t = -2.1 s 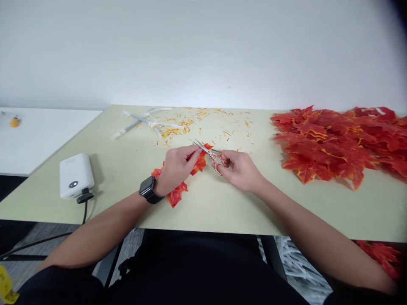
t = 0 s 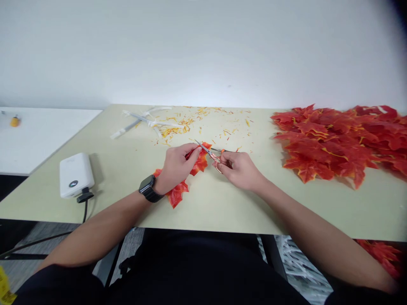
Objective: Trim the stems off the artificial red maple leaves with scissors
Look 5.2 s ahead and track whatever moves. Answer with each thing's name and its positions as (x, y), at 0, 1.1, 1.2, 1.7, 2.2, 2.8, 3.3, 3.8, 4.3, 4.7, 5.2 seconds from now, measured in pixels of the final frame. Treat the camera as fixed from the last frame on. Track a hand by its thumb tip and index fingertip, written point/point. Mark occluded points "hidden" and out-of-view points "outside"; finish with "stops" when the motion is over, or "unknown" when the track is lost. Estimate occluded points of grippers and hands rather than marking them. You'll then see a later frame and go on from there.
red maple leaf sprig with yellow stem: (198, 165) (199, 164) (199, 164) (197, 160) (174, 190) stops
left hand: (200, 149)/(202, 153) (200, 148)/(202, 154) (199, 149)/(202, 154) (197, 151)/(195, 160) (196, 152)/(193, 161) (198, 152)/(194, 160) (197, 152)/(195, 160) (197, 152)/(193, 160) (197, 152)/(194, 159) (197, 152)/(194, 159) (196, 152)/(194, 162)

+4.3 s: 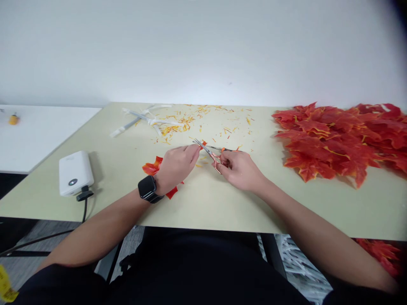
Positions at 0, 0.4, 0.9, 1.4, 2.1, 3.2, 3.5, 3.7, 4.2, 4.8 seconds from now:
red maple leaf sprig with yellow stem: (173, 190) (173, 190) (173, 190) (197, 163) (197, 162) (172, 190) stops

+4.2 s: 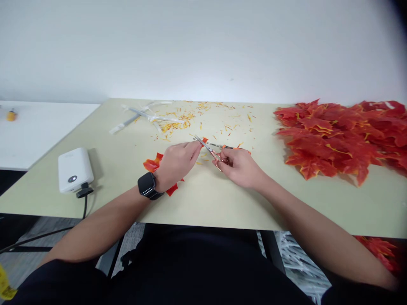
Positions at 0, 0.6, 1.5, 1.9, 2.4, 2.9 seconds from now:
small metal scissors: (211, 151) (212, 149) (211, 150) (216, 144) (218, 143) (223, 139)
red maple leaf sprig with yellow stem: (172, 187) (173, 187) (173, 187) (196, 157) (194, 160) (195, 164)
left hand: (199, 147)/(196, 156) (199, 147)/(196, 157) (199, 146)/(196, 155) (198, 143)/(194, 155) (202, 142)/(200, 151) (206, 149)/(205, 152)
right hand: (216, 163)/(228, 168) (215, 161)/(229, 163) (217, 162)/(228, 167) (220, 154)/(232, 161) (220, 156)/(233, 160) (219, 150)/(227, 158)

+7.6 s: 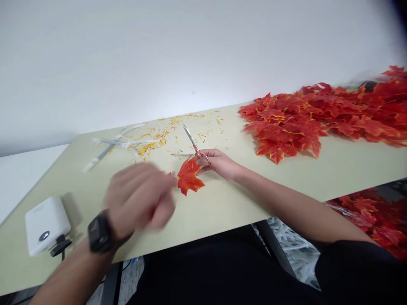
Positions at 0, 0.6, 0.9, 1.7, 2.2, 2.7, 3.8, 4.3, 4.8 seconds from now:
small metal scissors: (195, 147) (189, 159) (189, 162) (198, 151) (192, 159) (190, 161) stops
red maple leaf sprig with yellow stem: (189, 175) (184, 185) (182, 186) (179, 179) (182, 180) (183, 179) (183, 183) stops
left hand: (178, 175)/(178, 174) (193, 178)/(195, 164) (195, 179)/(194, 176) (180, 156)/(180, 161) (179, 155)/(179, 159) (179, 156)/(179, 158) (181, 158)/(180, 161) stops
right hand: (195, 164)/(200, 164) (193, 171)/(197, 173) (191, 172)/(194, 175) (193, 158)/(202, 164) (194, 167)/(207, 168) (193, 169)/(207, 170) (193, 170)/(204, 174) stops

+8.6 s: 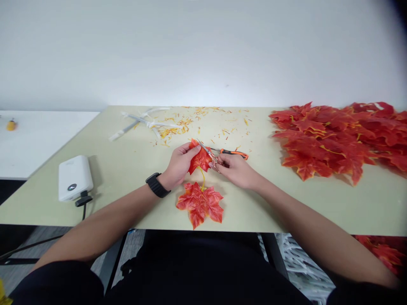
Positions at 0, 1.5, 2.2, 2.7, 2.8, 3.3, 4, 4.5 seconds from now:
small metal scissors: (210, 154) (210, 156) (209, 157) (220, 145) (220, 143) (228, 135) (239, 129) (239, 128)
red maple leaf sprig with yellow stem: (202, 175) (199, 175) (199, 176) (202, 174) (205, 173) (211, 173) (215, 165) (214, 164)
left hand: (203, 147)/(202, 150) (204, 148)/(202, 150) (204, 148)/(202, 151) (204, 147)/(201, 151) (206, 147)/(203, 151) (198, 139)/(201, 146) (199, 142)/(194, 140) (206, 147)/(203, 152)
right hand: (212, 164)/(222, 171) (213, 166)/(222, 172) (213, 165)/(222, 172) (216, 153)/(229, 161) (217, 153)/(228, 159) (221, 153)/(232, 154) (228, 147)/(238, 148) (228, 146)/(239, 148)

